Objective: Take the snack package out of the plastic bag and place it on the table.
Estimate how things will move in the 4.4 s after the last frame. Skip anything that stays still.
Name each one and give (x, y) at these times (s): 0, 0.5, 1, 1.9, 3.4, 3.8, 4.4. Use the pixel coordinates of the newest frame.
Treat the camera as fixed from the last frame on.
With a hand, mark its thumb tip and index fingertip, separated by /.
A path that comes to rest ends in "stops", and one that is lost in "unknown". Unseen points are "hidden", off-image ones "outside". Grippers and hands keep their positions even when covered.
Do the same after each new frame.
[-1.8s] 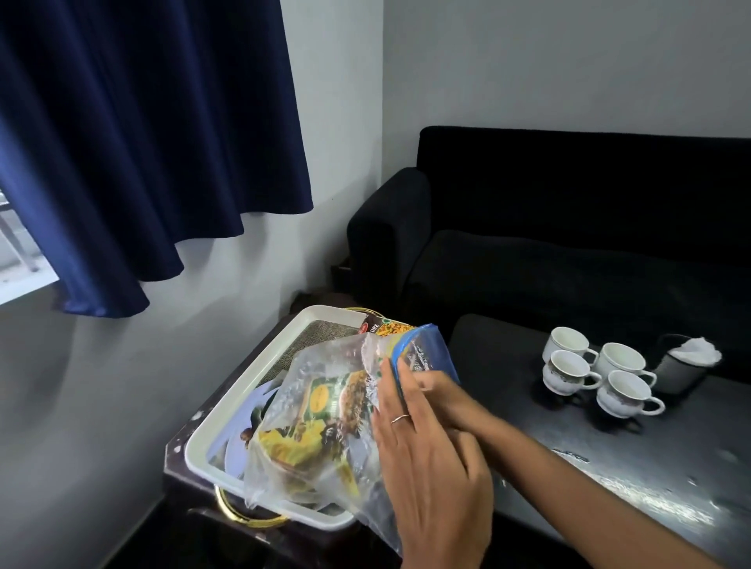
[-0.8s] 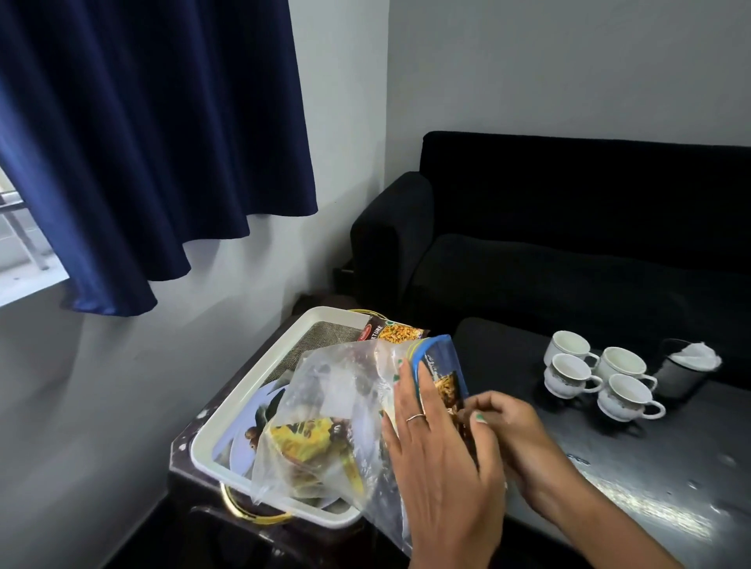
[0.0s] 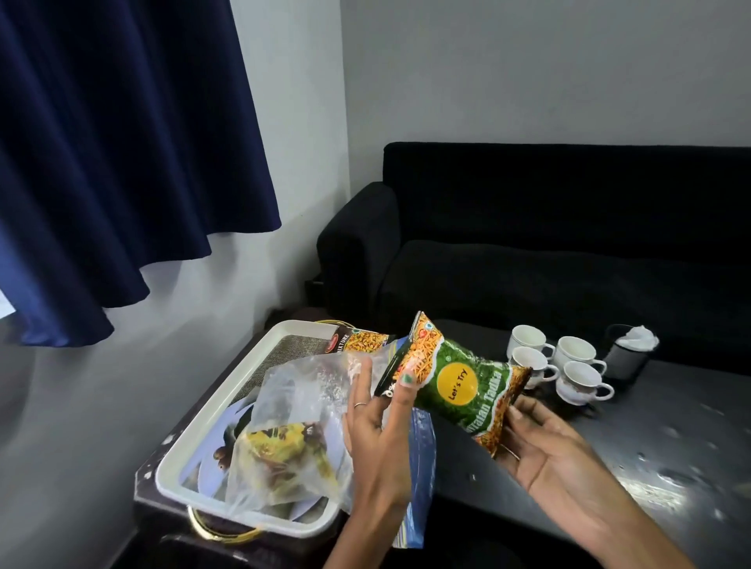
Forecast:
clear zip bag with blue seal: (329, 436) (329, 436) (330, 440) (242, 391) (291, 415) (292, 410) (269, 408)
green snack packet: (458, 384) (454, 405) (503, 393) (381, 400) hidden hidden hidden
yellow ZOFF soya chunks packet: (285, 452) (285, 452) (285, 452) (212, 455) (251, 441) (270, 413) (294, 377)
left hand: (415, 378)/(419, 373) (416, 382)/(427, 397) (421, 456)/(369, 384) (262, 404)/(230, 353) (354, 413)/(325, 356) (351, 409)/(321, 352) (322, 395)/(298, 347)
right hand: (506, 417)/(500, 401) (501, 420)/(480, 393) (535, 412)/(533, 403) (400, 388)/(404, 392) (349, 394)/(330, 393) unknown

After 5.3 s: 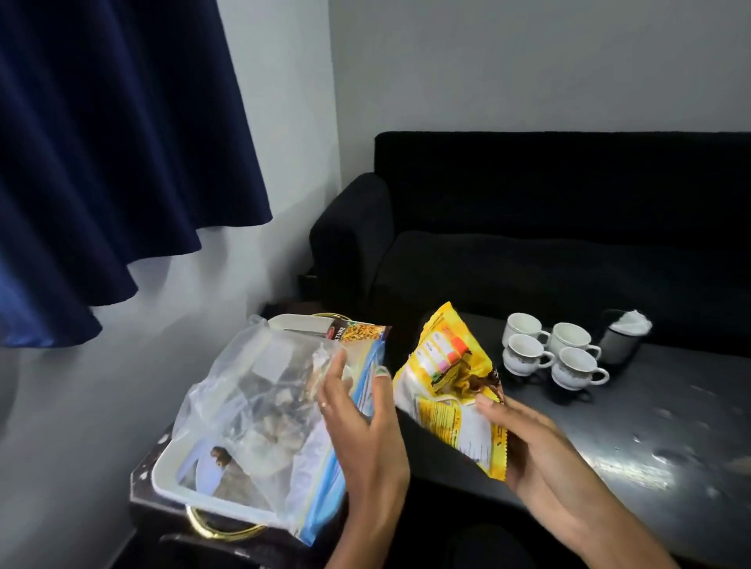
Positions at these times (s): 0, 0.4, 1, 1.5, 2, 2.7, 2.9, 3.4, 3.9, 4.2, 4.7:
yellow ZOFF soya chunks packet: (453, 389) (453, 391) (437, 387) (435, 385) (431, 387) (479, 420) (475, 422) (493, 423) (480, 418) (473, 427) (439, 401)
left hand: (382, 362)/(348, 339) (417, 370)/(465, 375) (428, 376)/(453, 370) (418, 365)/(437, 363) (400, 366)/(409, 365) (453, 378)/(457, 380) (448, 380)/(462, 387) (454, 385)/(426, 358) (520, 459)/(472, 367) (462, 409)/(474, 396) (376, 358)/(425, 352)
right hand: (476, 403)/(451, 392) (476, 410)/(449, 399) (449, 397)/(454, 391) (465, 392)/(465, 395) (516, 390)/(511, 391) (516, 363)/(494, 362) (520, 374)/(502, 368) (524, 364)/(516, 371) (465, 385)/(466, 379) (450, 401)/(444, 374) (492, 440)/(475, 444)

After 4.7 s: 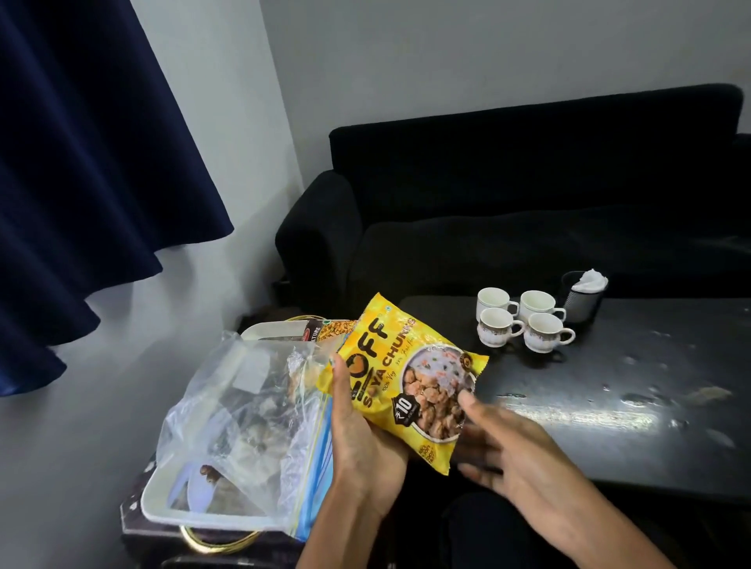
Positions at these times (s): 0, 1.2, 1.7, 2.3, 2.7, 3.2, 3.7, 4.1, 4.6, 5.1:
clear zip bag with blue seal: (258, 428) (258, 428) (258, 428) (269, 428) (243, 421) (125, 362) (150, 363) (256, 326) (374, 342) (392, 357)
yellow ZOFF soya chunks packet: (406, 381) (383, 382) (428, 391) (448, 403) (439, 408) (318, 446) (290, 460) (271, 458) stops
left hand: (342, 351)/(391, 338) (304, 361)/(350, 343) (308, 355)/(314, 335) (336, 469)/(314, 408) (285, 407)/(285, 379) (193, 389)/(158, 350) (210, 386)/(174, 343) (307, 371)/(291, 322) (341, 350)/(274, 328) (370, 356)/(359, 346)
right hand: (458, 410)/(447, 417) (446, 381)/(443, 383) (483, 382)/(484, 382) (503, 394)/(503, 393) (491, 398)/(490, 397) (360, 409)/(353, 414) (329, 440)/(306, 436) (308, 324)/(335, 301) (423, 305)/(421, 282) (454, 341)/(458, 276)

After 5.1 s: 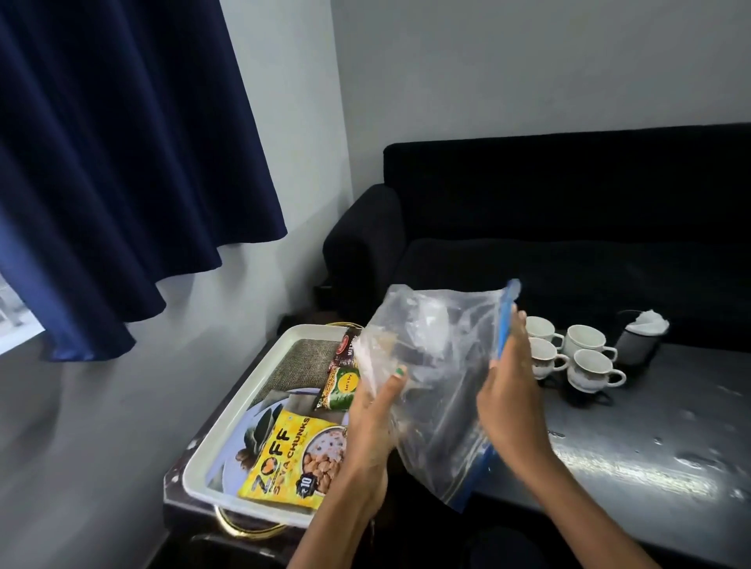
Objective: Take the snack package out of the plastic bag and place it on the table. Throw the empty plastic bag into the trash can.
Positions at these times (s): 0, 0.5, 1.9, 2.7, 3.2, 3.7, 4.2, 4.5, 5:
clear zip bag with blue seal: (437, 375) (398, 366) (384, 408) (537, 415) (731, 472) outside outside outside outside
left hand: (412, 371)/(399, 360) (398, 378)/(407, 374) (363, 403)/(393, 398) (543, 456)/(517, 379) outside/(734, 457) outside outside outside outside
right hand: (496, 368)/(506, 303) (397, 433)/(375, 364) (389, 531)/(398, 428) (575, 424)/(582, 399) outside outside outside outside outside

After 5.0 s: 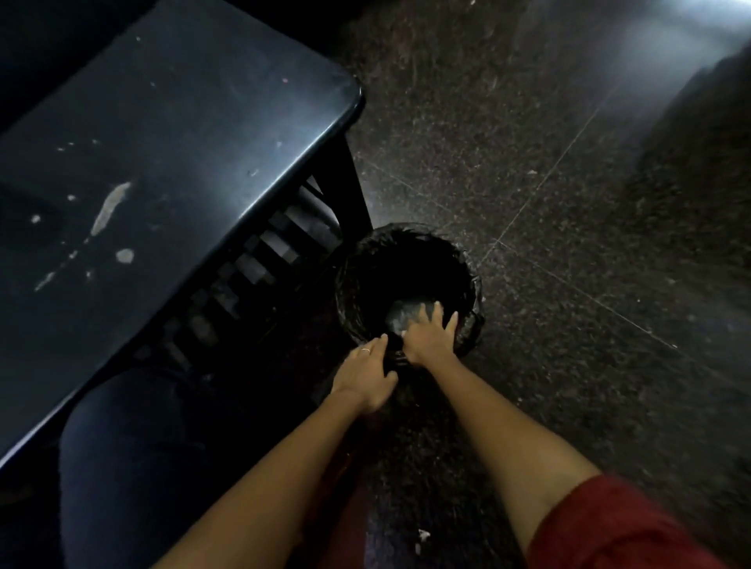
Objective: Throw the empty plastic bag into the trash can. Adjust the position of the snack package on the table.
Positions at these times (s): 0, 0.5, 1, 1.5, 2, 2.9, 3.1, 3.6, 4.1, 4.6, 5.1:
left hand: (395, 367)/(381, 329) (371, 353)/(355, 313) (191, 361)/(166, 296) outside outside outside outside outside outside outside outside
right hand: (405, 336)/(412, 318) (386, 335)/(385, 313) (202, 347)/(170, 296) outside outside outside outside outside outside outside outside

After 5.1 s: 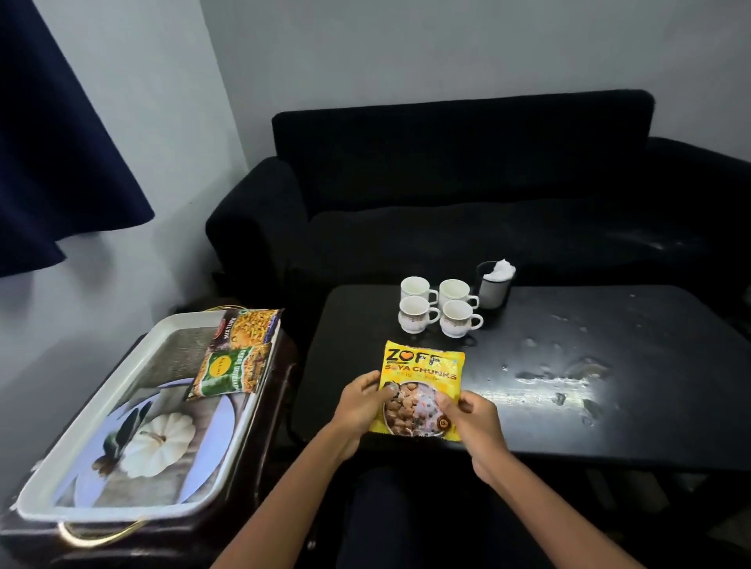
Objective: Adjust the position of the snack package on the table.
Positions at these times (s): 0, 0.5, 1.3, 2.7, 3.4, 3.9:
green snack packet: (230, 371) (230, 371) (230, 371) (230, 371) (224, 363) (322, 363)
yellow ZOFF soya chunks packet: (419, 392) (417, 396) (383, 366) (372, 363) stops
left hand: (395, 388)/(386, 376) (408, 399)/(401, 370) (384, 388)/(374, 352) (237, 403)/(214, 398) (231, 393)/(220, 395) (321, 386)/(312, 363)
right hand: (436, 394)/(435, 406) (443, 410)/(452, 371) (393, 391)/(392, 354) (257, 383)/(256, 349) (234, 380)/(241, 338) (309, 405)/(350, 359)

